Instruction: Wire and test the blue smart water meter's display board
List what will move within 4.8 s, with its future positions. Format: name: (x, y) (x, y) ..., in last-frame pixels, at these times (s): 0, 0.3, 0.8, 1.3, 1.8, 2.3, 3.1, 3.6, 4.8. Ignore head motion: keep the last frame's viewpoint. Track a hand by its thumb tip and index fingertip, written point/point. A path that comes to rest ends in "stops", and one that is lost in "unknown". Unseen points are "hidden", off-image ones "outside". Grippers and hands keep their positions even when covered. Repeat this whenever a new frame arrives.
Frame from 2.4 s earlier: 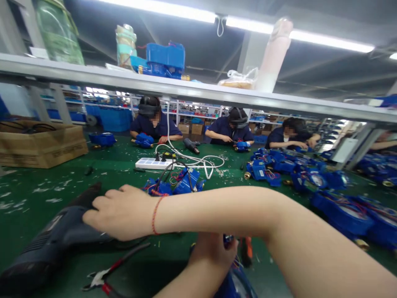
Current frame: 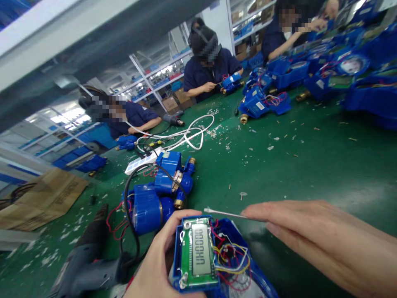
LCD display board in blue holder: (196, 252) (199, 254) (199, 256) (198, 255) (198, 254) (219, 267) (335, 262) (339, 265) (349, 295)
open blue water meter body: (239, 269) (239, 269) (239, 269) (239, 269) (239, 269) outside outside stops
orange-handled screwdriver: (261, 219) (248, 220) (229, 220) (226, 219) (223, 218) (275, 211) outside outside outside
left hand: (211, 297)/(197, 215) (222, 292)/(198, 218) outside/(199, 220) (221, 290)/(197, 218) (221, 284)/(196, 218) outside/(217, 210) outside (315, 241)/(295, 214) (326, 268)/(322, 239)

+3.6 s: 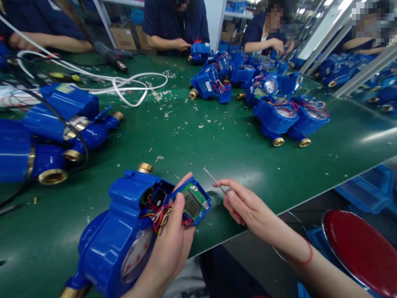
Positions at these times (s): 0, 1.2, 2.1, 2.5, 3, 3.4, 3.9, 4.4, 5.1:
LCD display board in blue holder: (192, 202) (182, 216) (184, 218) (185, 220) (184, 221) (182, 221) (180, 223) stops
orange-handled screwdriver: (226, 194) (250, 226) (257, 228) (258, 220) (275, 237) (246, 287) (247, 266) (244, 251) (242, 247)
left hand: (182, 188)/(185, 173) (175, 201)/(189, 187) (180, 210)/(182, 185) (183, 212)/(187, 190) (183, 213)/(189, 193) (178, 212)/(187, 190) (153, 215)/(187, 189) (149, 221)/(187, 193) (154, 217)/(187, 192)
right hand: (223, 194)/(212, 192) (251, 233)/(203, 223) (220, 248)/(203, 227) (222, 245)/(202, 227) (223, 246)/(210, 235) (252, 251)/(247, 273) (271, 286)/(225, 259) (271, 265)/(220, 239) (281, 268)/(218, 240)

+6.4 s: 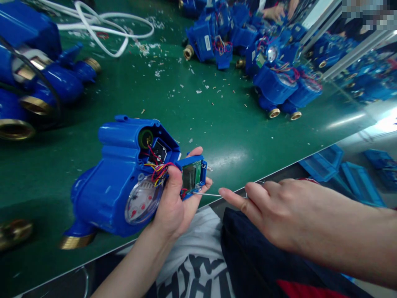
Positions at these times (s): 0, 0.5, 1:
orange-handled screwdriver: (249, 197) (248, 191) (245, 182)
right hand: (271, 207)/(225, 192) (262, 195)/(219, 184) (253, 187)/(215, 183)

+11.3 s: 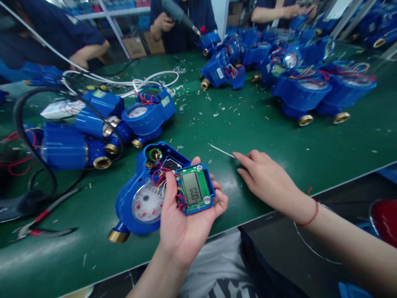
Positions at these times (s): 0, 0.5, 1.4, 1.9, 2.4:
right hand: (242, 169)/(236, 154) (208, 209)/(196, 209) (226, 184)/(226, 200) (214, 207)/(206, 205) (211, 212)/(212, 213)

